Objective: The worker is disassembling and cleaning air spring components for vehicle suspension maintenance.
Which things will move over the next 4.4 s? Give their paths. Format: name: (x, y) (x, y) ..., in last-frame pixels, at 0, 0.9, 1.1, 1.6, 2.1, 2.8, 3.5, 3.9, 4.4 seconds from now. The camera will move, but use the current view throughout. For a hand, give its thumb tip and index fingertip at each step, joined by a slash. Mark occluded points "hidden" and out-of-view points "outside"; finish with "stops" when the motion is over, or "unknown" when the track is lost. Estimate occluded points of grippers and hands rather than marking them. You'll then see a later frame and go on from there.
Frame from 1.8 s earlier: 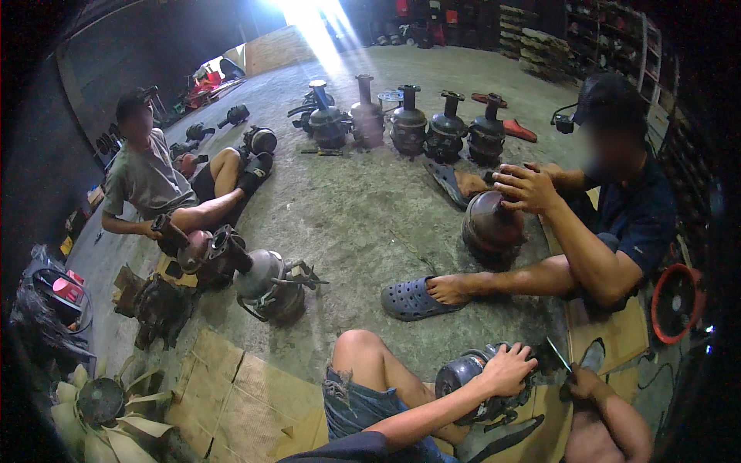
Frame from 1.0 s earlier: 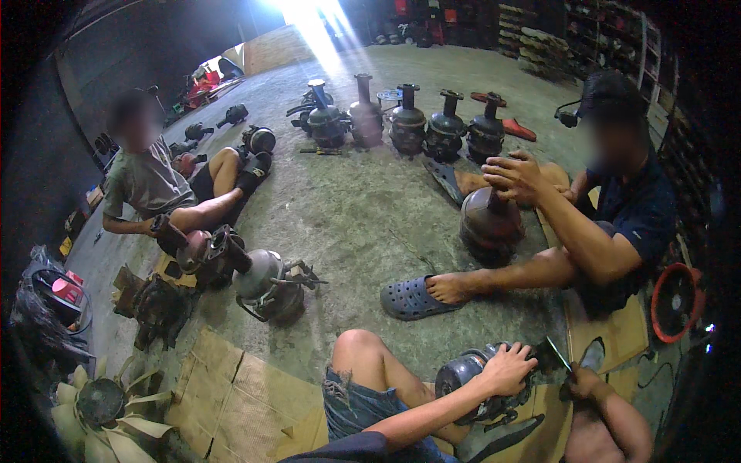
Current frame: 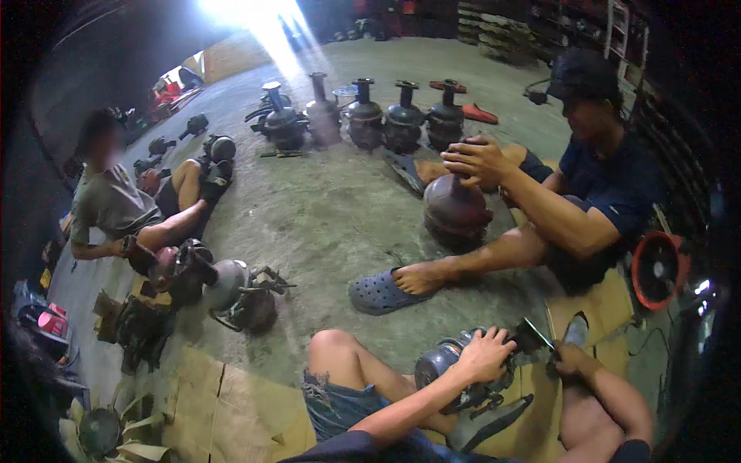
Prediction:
dark grey metal air spring canister: (465, 373) (464, 376) (462, 376) (448, 357) (455, 364) (465, 373) (465, 376) (464, 377) (478, 374)
wire brush with red handle: (544, 339) (540, 341) (538, 342) hidden hidden (542, 331) (533, 331) stops
left hand: (499, 370)/(511, 345) (497, 369)/(511, 345) (491, 370)/(506, 344) (480, 346)/(494, 318) (474, 351)/(491, 329) (496, 369)/(510, 343) stops
right hand: (553, 363)/(555, 348) (547, 364)/(549, 349) (544, 366)/(548, 360) (547, 372)/(550, 366) (540, 356)/(541, 349) (555, 348)/(560, 341) (547, 345)/(550, 336) (542, 349)/(546, 341) (539, 348)/(540, 342)

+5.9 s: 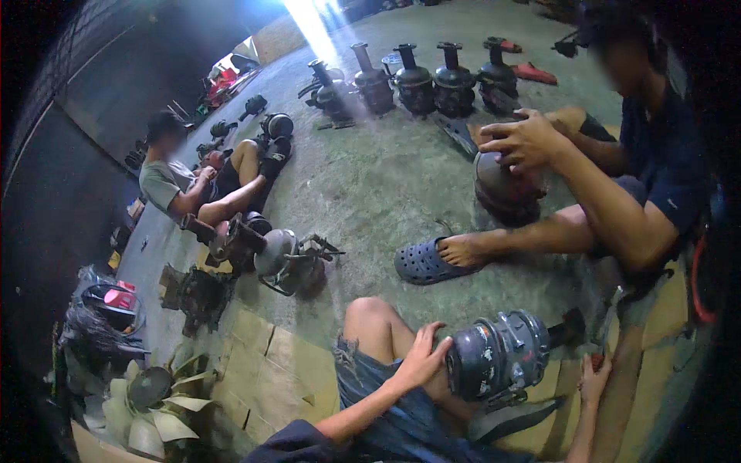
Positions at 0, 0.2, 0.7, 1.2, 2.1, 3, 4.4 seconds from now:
dark grey metal air spring canister: (502, 355) (504, 356) (500, 353) (488, 349) (505, 351) (501, 343) (506, 348)
wire brush with red handle: (602, 345) (582, 338) (566, 345) (558, 359) (572, 344) (584, 351) (579, 335)
left hand: (455, 344)/(451, 320) (453, 337)/(454, 329) (452, 328)/(457, 326) (449, 313)/(461, 318) (522, 346)/(526, 311) (527, 343)/(534, 307) (520, 341)/(536, 309)
right hand: (590, 357)/(603, 343) (563, 365)/(569, 351) (545, 365)/(553, 360) (530, 382)/(542, 383) (560, 369)/(573, 359) (572, 378)/(583, 360) (566, 368)/(583, 340)

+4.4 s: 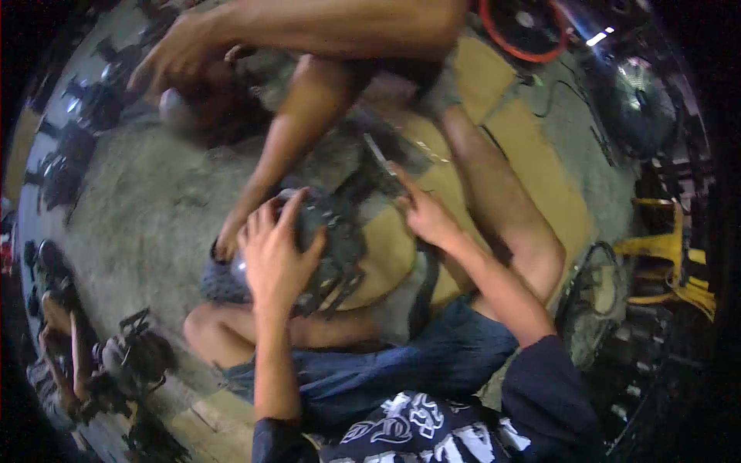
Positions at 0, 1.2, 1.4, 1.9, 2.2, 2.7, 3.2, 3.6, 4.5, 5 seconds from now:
dark grey metal air spring canister: (315, 249) (298, 250) (298, 250) (298, 250) (298, 250) (298, 250) (298, 250) (298, 250) (301, 241) (287, 253)
wire brush with red handle: (387, 166) (410, 156) (420, 163) (431, 162) stops
left hand: (318, 233)/(301, 193) (234, 299)/(229, 289) (225, 397)/(215, 392) (292, 415)/(273, 406) (297, 413)/(275, 403) (292, 418)/(270, 407) (281, 418)/(261, 411) (188, 398)/(182, 394) (203, 289)/(226, 273) (246, 255)/(266, 243)
right hand: (403, 202)/(395, 166) (416, 178)/(420, 169) (443, 184)/(448, 170) (603, 208)/(602, 185) (682, 168)/(676, 145) (572, 238)/(562, 183) (401, 172)/(401, 155) (353, 165)/(349, 160) (377, 172)/(389, 162) (362, 187)/(363, 185)

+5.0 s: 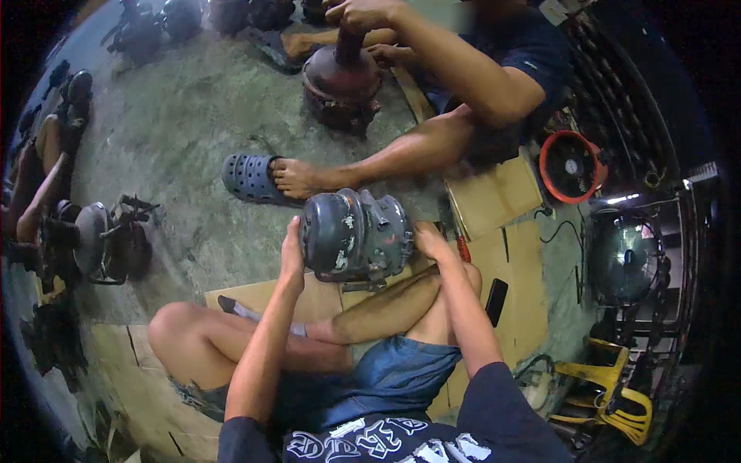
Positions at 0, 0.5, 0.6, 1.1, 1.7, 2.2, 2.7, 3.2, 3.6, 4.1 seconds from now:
dark grey metal air spring canister: (359, 236) (358, 234) (357, 234) (299, 238) (278, 249) (278, 246) (292, 245) (289, 251) (286, 249) (283, 250)
wire brush with red handle: (459, 235) (459, 235) (459, 235) (459, 235) (459, 235) (459, 235) (459, 235) (467, 218) (443, 219) (414, 242)
left hand: (297, 220)/(312, 222) (307, 227)/(315, 224) (307, 228)/(316, 224) (231, 241)/(252, 235) (202, 247)/(225, 237) (205, 230)/(213, 216) (256, 210)/(241, 200) (326, 196)/(312, 174) (322, 210)/(320, 196) (328, 216)/(318, 193)
right hand: (410, 224)/(408, 224) (422, 224)/(420, 225) (423, 224)/(421, 226) (356, 217)/(362, 220) (331, 211)/(340, 231) (491, 233)/(495, 232) (464, 216)/(468, 215) (458, 229)/(468, 227) (455, 237)/(460, 228) (430, 267)/(431, 248)

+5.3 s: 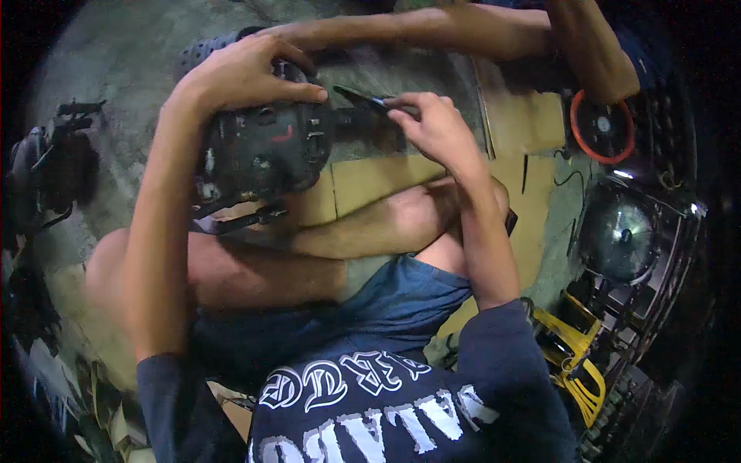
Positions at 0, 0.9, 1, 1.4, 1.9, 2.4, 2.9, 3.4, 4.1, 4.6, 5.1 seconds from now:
wire brush with red handle: (373, 103) (384, 108) (392, 108) (403, 106) (387, 93) (422, 89) (380, 100) (409, 104) (372, 116) (390, 117) (413, 111)
left hand: (313, 97)/(302, 67) (309, 98)/(297, 70) (309, 100)/(299, 72) (307, 101)/(297, 74) (305, 103)/(298, 78) (303, 101)/(296, 77) (315, 111)/(300, 89) (313, 108)/(300, 88) (311, 107)/(301, 90) (304, 104)/(295, 87) (303, 106)/(295, 83)
right hand: (400, 111)/(401, 102) (412, 122)/(413, 115) (412, 118)/(412, 112) (417, 108)/(422, 104) (410, 105)/(413, 102) (425, 114)/(428, 112) (396, 116)/(408, 113) (409, 116)/(415, 110) (378, 117)/(388, 110) (389, 129)/(394, 121) (380, 117)/(390, 104)

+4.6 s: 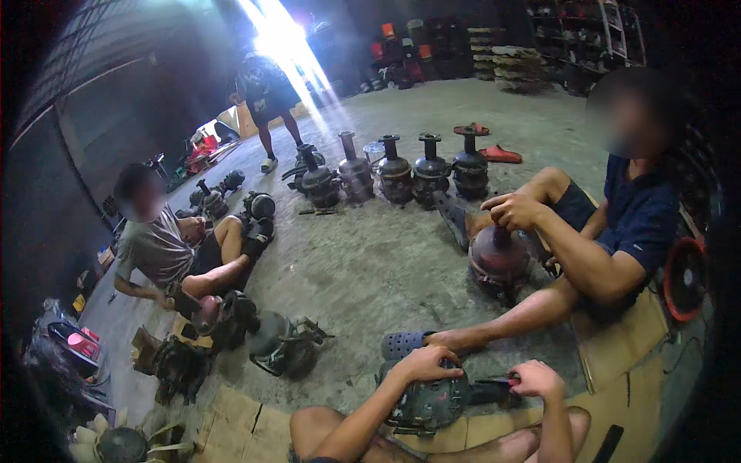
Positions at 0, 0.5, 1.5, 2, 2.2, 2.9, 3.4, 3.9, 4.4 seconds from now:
wire brush with red handle: (500, 381) (502, 377) (501, 372) (504, 367) (504, 371) (498, 376) (496, 376) (488, 386) (483, 387)
right hand: (511, 389)/(516, 384) (501, 382)/(509, 374) (516, 347)/(507, 358) (514, 340)/(510, 362) (519, 341)/(514, 362) (513, 350)/(508, 370) (512, 354)/(507, 368) (501, 366)/(496, 384) (497, 366)/(491, 384)

